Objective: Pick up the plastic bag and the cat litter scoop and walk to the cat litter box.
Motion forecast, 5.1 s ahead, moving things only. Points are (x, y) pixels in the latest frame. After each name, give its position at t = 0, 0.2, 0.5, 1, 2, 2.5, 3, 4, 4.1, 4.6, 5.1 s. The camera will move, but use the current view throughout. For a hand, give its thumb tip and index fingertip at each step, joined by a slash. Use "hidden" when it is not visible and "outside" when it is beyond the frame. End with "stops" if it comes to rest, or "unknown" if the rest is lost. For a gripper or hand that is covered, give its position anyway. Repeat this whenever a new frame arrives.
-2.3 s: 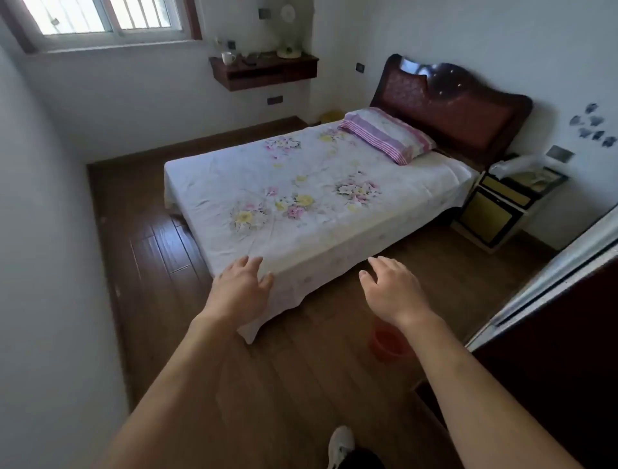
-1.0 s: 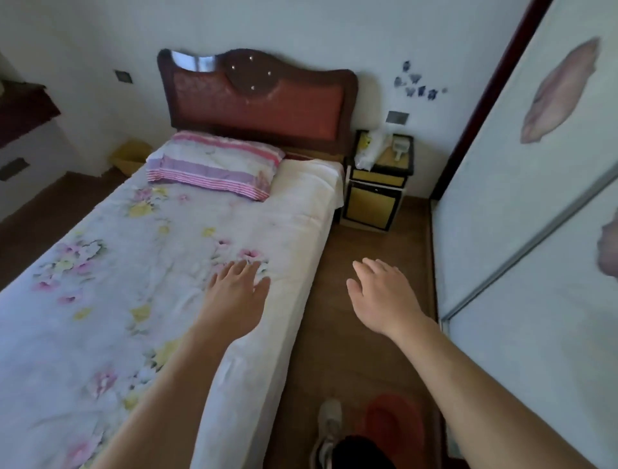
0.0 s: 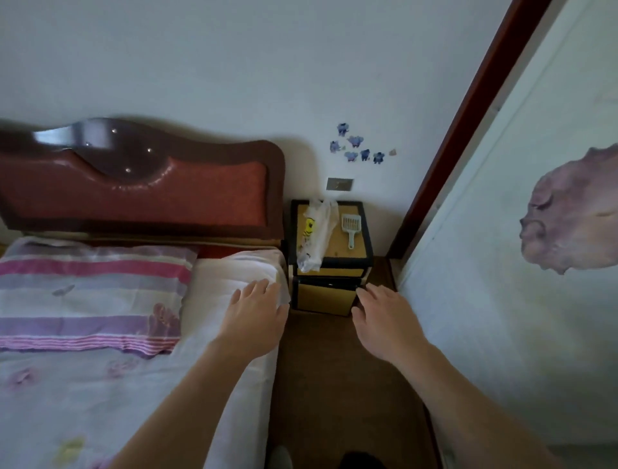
clear plastic bag with yellow smiley: (317, 235) (317, 235) (317, 235) (317, 235) (318, 227) (315, 191) (279, 181) hidden hidden hidden hidden
pale blue slotted litter scoop: (351, 228) (351, 228) (351, 228) (351, 228) (350, 222) (354, 183) (319, 155) hidden hidden hidden hidden
left hand: (285, 298)/(279, 280) (304, 250)/(300, 237) (322, 209)/(317, 203) (324, 204)/(319, 207) (319, 226)/(314, 220) (318, 193)/(306, 194) (284, 187)/(272, 184) unknown
right hand: (353, 303)/(356, 282) (363, 258)/(366, 246) (374, 209)/(373, 208) (362, 208)/(363, 209) (346, 228)/(345, 230) (351, 192)/(349, 195) (326, 168)/(326, 172) outside unknown

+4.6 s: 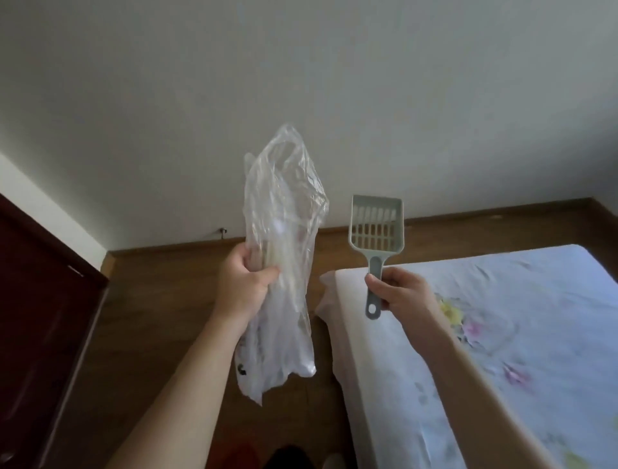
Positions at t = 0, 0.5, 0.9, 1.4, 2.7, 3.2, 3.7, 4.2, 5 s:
clear plastic bag with yellow smiley: (280, 266) (293, 146) (366, 113) (462, 93) outside outside outside outside hidden
pale blue slotted litter scoop: (376, 245) (353, 137) (414, 112) (499, 94) outside outside outside outside hidden
left hand: (280, 268)/(272, 252) (294, 145)/(289, 137) (366, 113)/(366, 101) (461, 94)/(465, 87) outside outside outside outside unknown
right hand: (364, 275)/(365, 284) (343, 158)/(343, 162) (398, 126)/(399, 130) (482, 107)/(483, 109) outside outside outside outside unknown

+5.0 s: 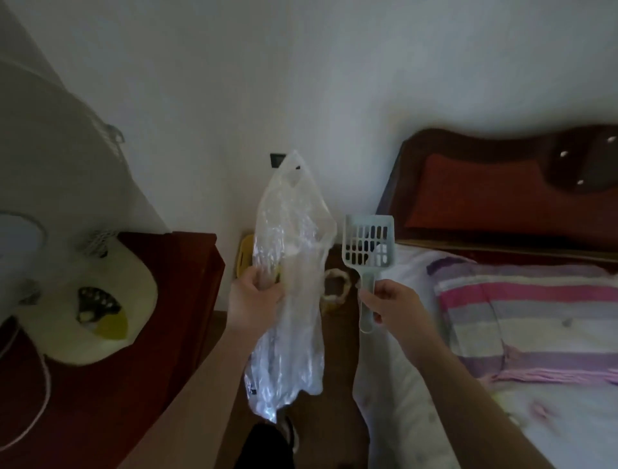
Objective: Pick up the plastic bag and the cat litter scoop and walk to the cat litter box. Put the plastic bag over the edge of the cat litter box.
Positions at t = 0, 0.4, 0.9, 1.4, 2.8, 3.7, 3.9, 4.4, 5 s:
clear plastic bag with yellow smiley: (290, 287) (281, 227) (276, 254) (281, 266) (275, 272) (272, 284) (276, 284) (274, 280) (269, 287)
pale blue slotted litter scoop: (368, 262) (334, 210) (306, 234) (299, 254) (292, 271) stops
left hand: (282, 288)/(273, 286) (275, 224)/(272, 221) (273, 253)/(270, 252) (278, 263)/(277, 262) (272, 274)/(271, 273) (267, 268)/(253, 261) (268, 275)/(254, 262) (261, 270)/(261, 274) (263, 277)/(259, 275)
right hand: (359, 290)/(365, 301) (327, 224)/(326, 225) (304, 245)/(303, 246) (296, 263)/(297, 264) (290, 256)/(287, 260) (279, 282)/(278, 281) (282, 283)/(280, 283) (288, 270)/(283, 265) (266, 270)/(264, 269)

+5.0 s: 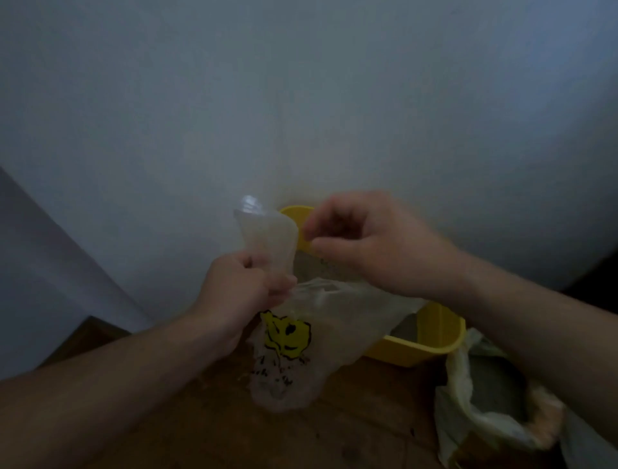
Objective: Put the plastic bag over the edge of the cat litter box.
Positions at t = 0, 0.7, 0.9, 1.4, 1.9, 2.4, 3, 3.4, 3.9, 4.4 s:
clear plastic bag with yellow smiley: (309, 324) (319, 336) (321, 345) (345, 364) (345, 394) (277, 356) (289, 341) (288, 357) (303, 345) (295, 327)
left hand: (294, 283)/(284, 272) (276, 265)/(251, 248) (337, 286)/(342, 287) (324, 347)/(364, 296) (299, 407)/(301, 363) (274, 376)/(270, 294) (256, 397)/(258, 294) (257, 411)/(273, 319) (272, 365)/(282, 363) (255, 347)/(243, 355)
right hand: (309, 245)/(303, 235) (351, 301)/(338, 302) (356, 300)/(337, 300) (376, 308)/(364, 318) (367, 303)/(356, 313) (300, 335)/(320, 347) (307, 389)/(287, 293) (306, 412)/(286, 300) (318, 388)/(295, 315) (329, 349)/(322, 341)

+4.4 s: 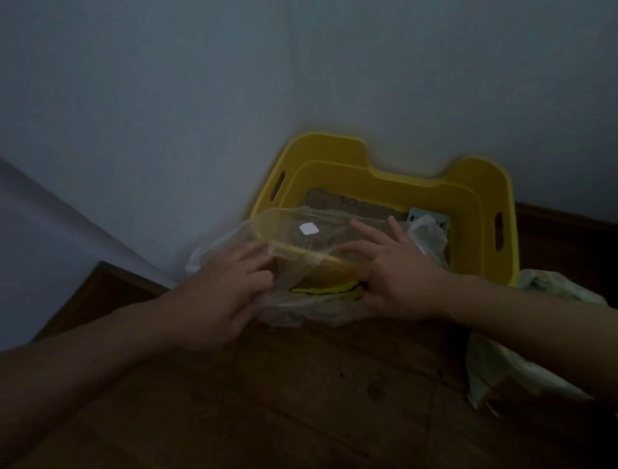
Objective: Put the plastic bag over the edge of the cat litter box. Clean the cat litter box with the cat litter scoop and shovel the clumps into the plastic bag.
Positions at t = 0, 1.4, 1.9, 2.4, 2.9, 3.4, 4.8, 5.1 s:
clear plastic bag with yellow smiley: (317, 273) (323, 305) (317, 321) (329, 328) (344, 313) (348, 310) (331, 319) (331, 336)
pale blue slotted litter scoop: (427, 227) (427, 227) (427, 227) (425, 227) (423, 227) (425, 229) (415, 242) (404, 245)
left hand: (273, 296)/(259, 305) (282, 335)/(271, 307) (315, 265)/(330, 258) (330, 263)/(344, 247) (352, 255)/(361, 238) (353, 251)/(361, 234) (335, 258)/(346, 238) (338, 273)/(349, 251)
right hand: (357, 295)/(348, 287) (379, 351)/(387, 355) (390, 360)/(380, 353) (369, 216)/(367, 198) (404, 239)/(423, 251) (410, 254)/(424, 253) (442, 237)/(448, 247) (428, 250)/(431, 244)

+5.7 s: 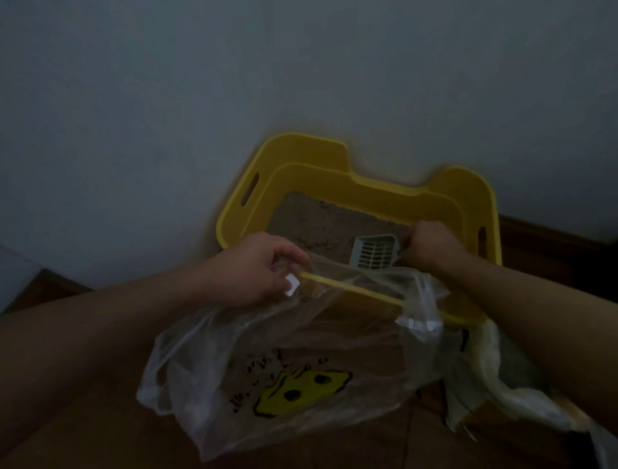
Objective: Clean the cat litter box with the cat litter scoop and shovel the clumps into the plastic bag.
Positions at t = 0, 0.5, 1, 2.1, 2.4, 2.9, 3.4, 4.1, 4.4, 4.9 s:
clear plastic bag with yellow smiley: (295, 353) (285, 348) (280, 342) (300, 344) (299, 348) (293, 358) (286, 354) (279, 365) (281, 379) (284, 363)
pale blue slotted litter scoop: (382, 251) (319, 244) (306, 239) (353, 217) (350, 212) (318, 305) (299, 303) (319, 249) (354, 236) (405, 281)
left hand: (294, 285)/(309, 259) (280, 275)/(294, 252) (275, 277)/(293, 252) (288, 272)/(311, 246) (278, 283)/(302, 253) (272, 266)/(295, 244) (266, 274)/(293, 252) (260, 299)/(284, 273) (266, 301)/(294, 289) (290, 284)/(300, 269)
right hand: (400, 255)/(406, 257) (330, 250)/(333, 251) (317, 247)/(318, 238) (383, 232)/(382, 215) (391, 231)/(386, 213) (364, 292)/(352, 282) (346, 313)/(340, 302) (370, 263)/(366, 249) (391, 246)/(389, 237) (417, 273)/(425, 270)

